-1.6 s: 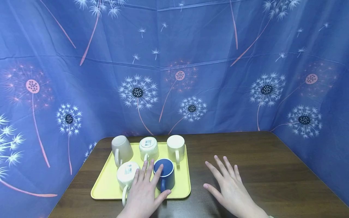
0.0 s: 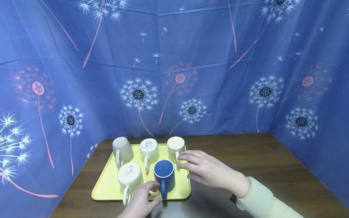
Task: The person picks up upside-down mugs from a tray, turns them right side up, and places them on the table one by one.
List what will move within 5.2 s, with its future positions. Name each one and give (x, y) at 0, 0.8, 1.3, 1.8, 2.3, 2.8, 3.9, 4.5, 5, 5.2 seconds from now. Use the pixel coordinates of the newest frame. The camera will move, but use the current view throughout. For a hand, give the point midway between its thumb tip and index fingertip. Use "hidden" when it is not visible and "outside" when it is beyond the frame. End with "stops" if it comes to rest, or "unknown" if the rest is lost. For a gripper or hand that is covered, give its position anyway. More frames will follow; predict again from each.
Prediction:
dark blue mug: (165, 176) (165, 176) (164, 175) (164, 174) (164, 172) (164, 171) (170, 180) (177, 190) (181, 196) (182, 196)
left hand: (165, 195) (169, 202) (169, 202) (168, 197) (167, 192) (165, 185) (167, 186) (171, 193) (175, 195) (177, 194)
right hand: (186, 173) (178, 182) (177, 181) (177, 180) (173, 177) (168, 177) (171, 177) (178, 185) (182, 188) (183, 188)

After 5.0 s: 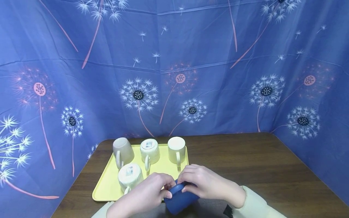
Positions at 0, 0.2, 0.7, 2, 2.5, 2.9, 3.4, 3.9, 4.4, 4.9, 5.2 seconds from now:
dark blue mug: (182, 197) (182, 198) (184, 194) (185, 190) (185, 190) (185, 190) (184, 189) (183, 190) (183, 193) (184, 194) (185, 192)
left hand: (176, 196) (177, 196) (181, 188) (183, 182) (184, 182) (185, 180) (186, 177) (188, 178) (189, 181) (191, 183) (192, 180)
right hand: (183, 190) (184, 190) (189, 186) (195, 184) (197, 184) (196, 186) (197, 186) (194, 184) (193, 187) stops

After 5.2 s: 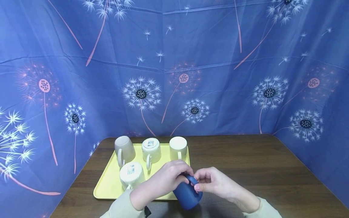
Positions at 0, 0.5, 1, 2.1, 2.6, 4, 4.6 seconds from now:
dark blue mug: (187, 191) (191, 180) (198, 170) (207, 144) stops
left hand: (194, 179) (193, 175) (183, 174) (153, 184) (137, 187) (132, 211) (132, 210)
right hand: (197, 189) (202, 183) (212, 174) (218, 151) (216, 149) (214, 149) (214, 153)

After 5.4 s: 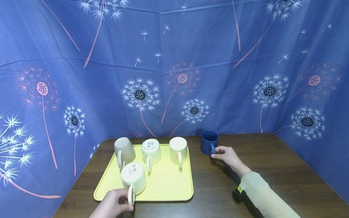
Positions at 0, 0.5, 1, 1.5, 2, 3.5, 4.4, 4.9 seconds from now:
wide white embossed mug: (134, 179) (134, 178) (134, 178) (134, 176) (134, 175) (141, 176) (159, 175) (170, 176)
left hand: (134, 209) (134, 207) (134, 203) (134, 197) (134, 193) (140, 183) (157, 182) (167, 183)
right hand: (216, 155) (219, 154) (221, 155) (217, 158) (209, 161) (197, 168) (192, 166) (188, 168)

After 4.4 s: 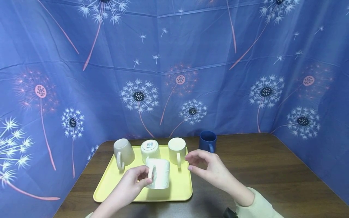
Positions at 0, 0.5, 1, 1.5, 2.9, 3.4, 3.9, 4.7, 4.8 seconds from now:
wide white embossed mug: (158, 174) (169, 175) (178, 178) (182, 184) (188, 189) (189, 184) (189, 183) (187, 184) (185, 185)
left hand: (156, 182) (166, 182) (175, 185) (180, 189) (184, 179) (183, 173) (185, 171) stops
right hand: (190, 165) (186, 167) (184, 168) (182, 173) (189, 175) (193, 171) (195, 171) (195, 173) (196, 175)

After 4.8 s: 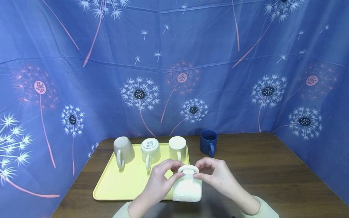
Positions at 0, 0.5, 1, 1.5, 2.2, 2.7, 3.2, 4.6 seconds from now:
wide white embossed mug: (187, 185) (183, 188) (182, 187) (184, 188) (185, 186) (188, 181) (196, 166) (231, 138)
left hand: (187, 172) (188, 173) (189, 173) (191, 173) (194, 174) (196, 172) (186, 162) (182, 161)
right hand: (198, 175) (197, 179) (195, 179) (194, 181) (196, 185) (200, 185) (211, 176) (240, 150)

